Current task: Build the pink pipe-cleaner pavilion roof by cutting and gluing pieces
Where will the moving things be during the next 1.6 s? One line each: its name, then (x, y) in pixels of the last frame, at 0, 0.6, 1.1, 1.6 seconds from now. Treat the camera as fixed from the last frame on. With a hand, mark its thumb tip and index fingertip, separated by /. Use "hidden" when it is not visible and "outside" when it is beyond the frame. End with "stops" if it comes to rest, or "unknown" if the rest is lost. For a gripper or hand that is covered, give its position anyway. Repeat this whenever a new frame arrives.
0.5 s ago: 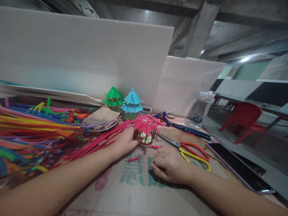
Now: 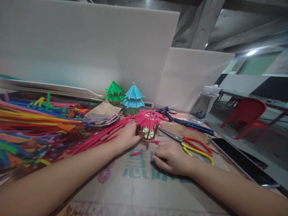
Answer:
pink pipe-cleaner pavilion: (149, 124) (148, 124) (149, 124) (144, 117)
blue hot glue gun: (165, 112) (165, 112) (164, 111) (188, 121)
left hand: (143, 133)/(141, 132) (143, 134)/(142, 131) (143, 133)/(141, 132) (137, 128)/(140, 124)
right hand: (153, 159)/(162, 165) (175, 120)/(175, 115) (165, 118)/(165, 115) (178, 126)/(176, 127)

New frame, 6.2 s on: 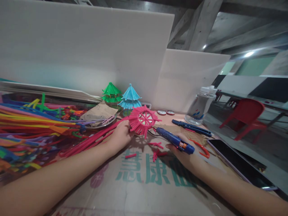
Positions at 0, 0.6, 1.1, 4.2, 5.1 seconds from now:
blue hot glue gun: (175, 140) (174, 140) (175, 141) (168, 106) (162, 114)
right hand: (168, 144)/(169, 143) (168, 144)/(167, 141) (169, 145)/(167, 141) (164, 110)/(167, 114) (166, 133)/(165, 136)

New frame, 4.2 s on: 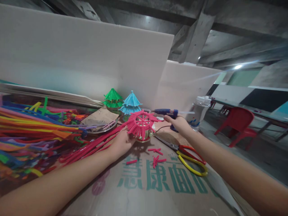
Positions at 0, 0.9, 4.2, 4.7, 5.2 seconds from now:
pink pipe-cleaner pavilion: (141, 125) (141, 124) (147, 129) stops
blue hot glue gun: (167, 113) (162, 121) stops
short pink pipe-cleaner piece: (156, 151) (156, 151) (158, 138) stops
left hand: (139, 136)/(143, 130) (139, 133)/(138, 135) (140, 141)/(143, 135) (138, 141)/(142, 136) unknown
right hand: (164, 117)/(166, 121) (165, 139)/(164, 143) (159, 143)/(162, 147) (157, 144)/(162, 146) (157, 148)/(157, 134)

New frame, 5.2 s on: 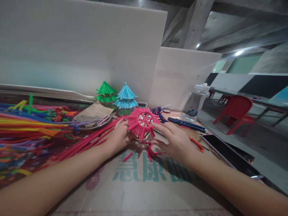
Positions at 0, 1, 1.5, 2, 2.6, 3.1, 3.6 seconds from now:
right hand: (152, 139)/(151, 125) (153, 141)/(151, 126) (154, 142)/(149, 131) (148, 153)/(148, 155) (148, 152)/(147, 153) (149, 136)/(148, 132) (145, 158)/(141, 162)

